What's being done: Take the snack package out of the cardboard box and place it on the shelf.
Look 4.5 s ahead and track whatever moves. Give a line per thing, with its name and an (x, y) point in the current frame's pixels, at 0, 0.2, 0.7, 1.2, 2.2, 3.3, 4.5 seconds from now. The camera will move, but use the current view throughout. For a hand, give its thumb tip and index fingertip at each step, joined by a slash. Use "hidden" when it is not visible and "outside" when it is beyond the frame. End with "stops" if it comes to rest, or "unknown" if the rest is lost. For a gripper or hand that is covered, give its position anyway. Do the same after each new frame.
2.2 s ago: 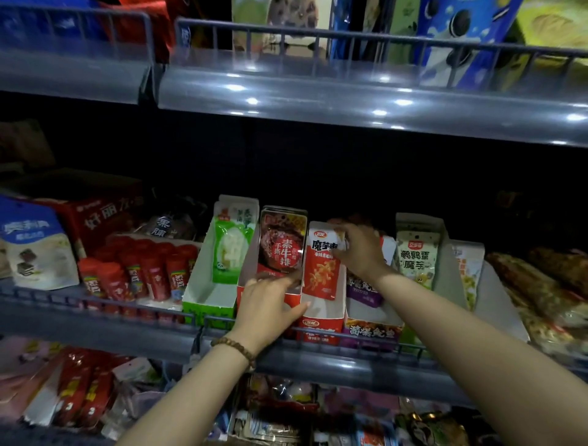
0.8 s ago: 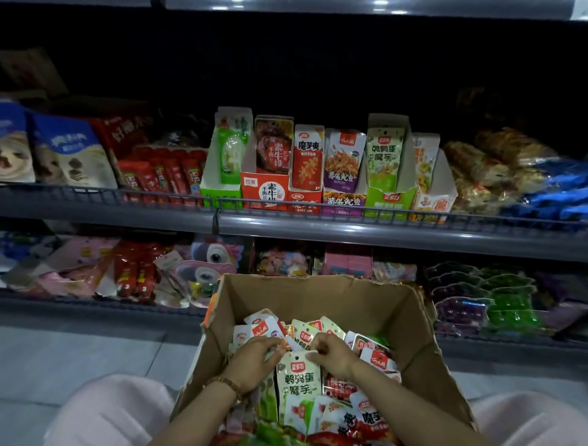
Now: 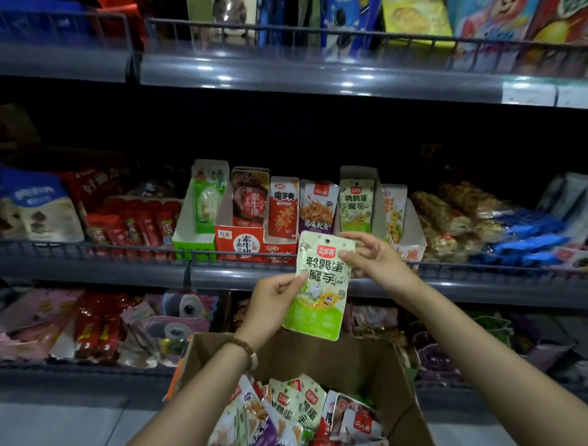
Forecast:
green quail egg snack packet: (319, 285) (340, 244) (375, 181) (357, 208) stops
green quail egg snack packet: (311, 402) (311, 402) hidden hidden hidden (310, 405) (353, 251)
left hand: (305, 275)/(314, 288) (328, 232)/(319, 255) (348, 215)/(336, 201) (351, 230)/(341, 206) (342, 268)/(330, 234) (282, 412)/(271, 376) (344, 258)/(349, 252)
right hand: (338, 255)/(335, 238) (352, 236)/(354, 205) (384, 177)/(394, 160) (356, 203)/(369, 184) (373, 218)/(383, 205) (312, 394)/(317, 382) (364, 243)/(357, 211)

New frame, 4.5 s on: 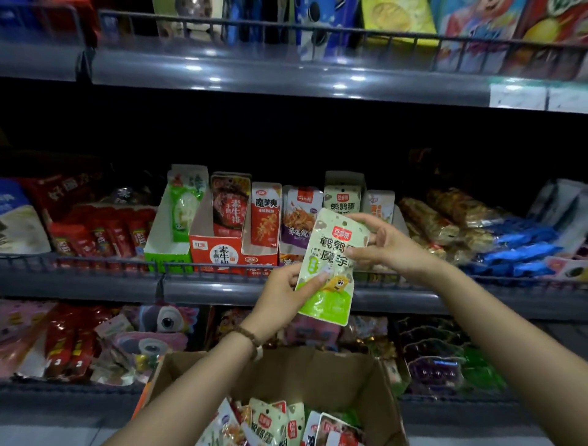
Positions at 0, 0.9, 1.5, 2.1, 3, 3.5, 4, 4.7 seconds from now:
green quail egg snack packet: (332, 267) (342, 220) (341, 220) (343, 219) (342, 222) (342, 222) (342, 222) hidden
green quail egg snack packet: (267, 424) hidden hidden hidden (267, 429) (267, 412) (302, 316) (354, 203)
left hand: (324, 273)/(329, 266) (335, 235)/(332, 219) (335, 244)/(323, 218) (336, 250)/(327, 222) (238, 438)/(229, 400) (254, 412)/(242, 374) (298, 327)/(304, 325) (337, 232)/(331, 213)
right hand: (345, 256)/(339, 221) (341, 216)/(350, 186) (342, 214)/(351, 186) (345, 218)/(353, 182) (277, 416)/(283, 413) (289, 367)/(290, 376) (323, 281)/(314, 261) (359, 203)/(373, 173)

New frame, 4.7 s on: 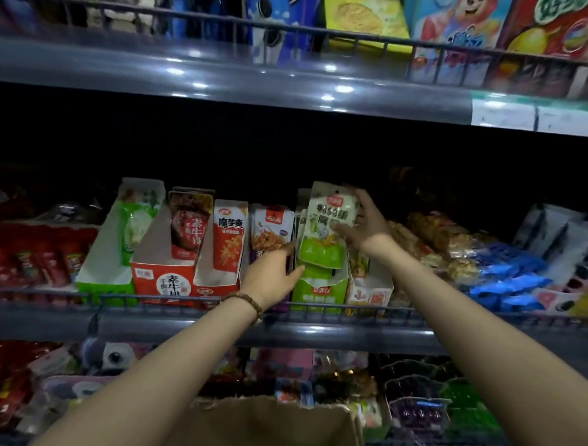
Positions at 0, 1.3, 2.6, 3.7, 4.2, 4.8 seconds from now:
green quail egg snack packet: (327, 225) (316, 244) stops
purple and white squid snack packet: outside outside outside (276, 213) (271, 242) (263, 243)
left hand: (305, 260)/(301, 237) outside/(199, 405) outside (250, 258)/(241, 236) (250, 262)/(248, 234) (226, 321)/(219, 274)
right hand: (332, 227)/(348, 193) (250, 443)/(258, 375) outside (290, 203)/(293, 191) (275, 227)/(276, 209) (244, 288)/(247, 251)

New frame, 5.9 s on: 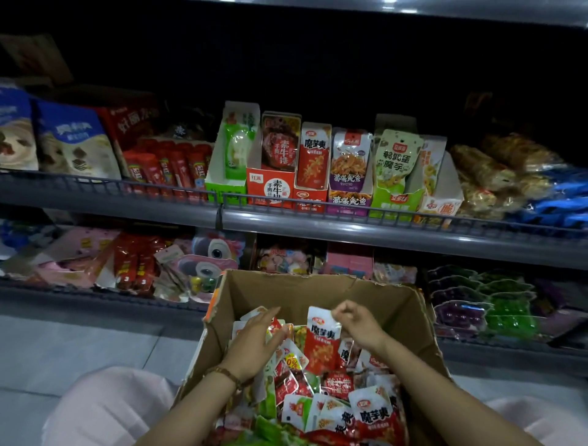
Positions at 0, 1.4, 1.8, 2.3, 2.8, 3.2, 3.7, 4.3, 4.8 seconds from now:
red and white konjac snack packet: (322, 341) (321, 129) (313, 158) stops
red and white konjac snack packet: hidden hidden hidden hidden hidden hidden (315, 320) (319, 239) (332, 137)
left hand: (290, 325)/(280, 304) (303, 154)/(297, 140) (308, 171)/(299, 145) (306, 181)/(295, 151) (297, 313)/(288, 280) (282, 343)/(269, 320) (305, 318)/(294, 298) (319, 234)/(322, 237) (301, 161)/(290, 144)
right hand: (331, 313)/(336, 320) (328, 116)/(329, 114) (317, 149)/(319, 126) (317, 157)/(320, 129) (325, 310)/(320, 281) (298, 357)/(300, 367) (335, 278)/(332, 287) (334, 216)/(328, 190) (346, 127)/(353, 103)

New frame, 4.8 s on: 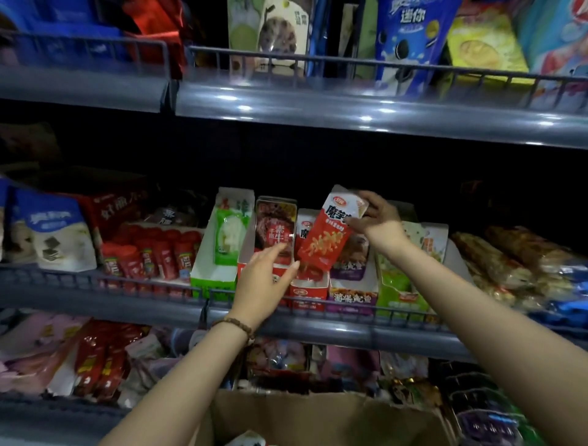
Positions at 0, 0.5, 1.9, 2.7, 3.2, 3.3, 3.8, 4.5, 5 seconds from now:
red and white konjac snack packet: (332, 229) (311, 247) stops
white and pink vegetable snack packet: outside outside outside outside (371, 389) (386, 372) (471, 307) (439, 249) (436, 257)
left hand: (299, 261)/(287, 240) (308, 277)/(293, 246) outside outside (341, 401)/(347, 402) (355, 375)/(365, 375) (448, 281)/(443, 292) (450, 278)/(435, 239) (448, 280)/(432, 240)
right hand: (346, 221)/(352, 197) (315, 238)/(315, 211) outside outside (417, 421)/(402, 405) (427, 411)/(409, 394) (473, 283)/(457, 247) (441, 230)/(438, 222) (439, 236)/(437, 221)

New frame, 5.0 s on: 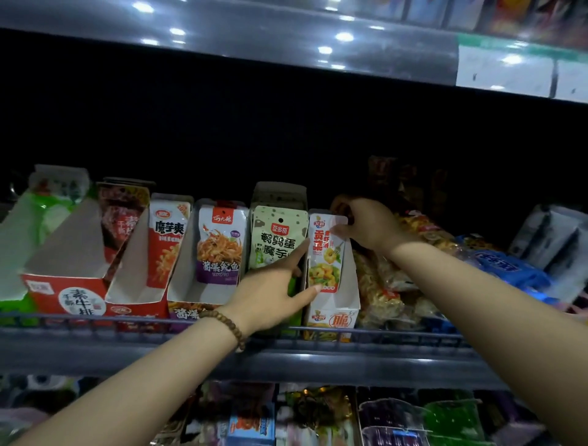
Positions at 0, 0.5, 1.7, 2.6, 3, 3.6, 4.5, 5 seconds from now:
red and white konjac snack packet: outside outside outside (179, 224) (179, 247) (144, 249) stops
left hand: (323, 284)/(311, 232) (190, 431)/(204, 335) outside (131, 257)/(130, 210) (140, 286)/(133, 212) (66, 409)/(90, 326) outside outside
right hand: (331, 226)/(332, 208) (243, 383)/(249, 317) (113, 433)/(122, 431) (165, 211)/(179, 189) (172, 232)/(177, 198) (110, 385)/(127, 322) outside outside/(173, 406)

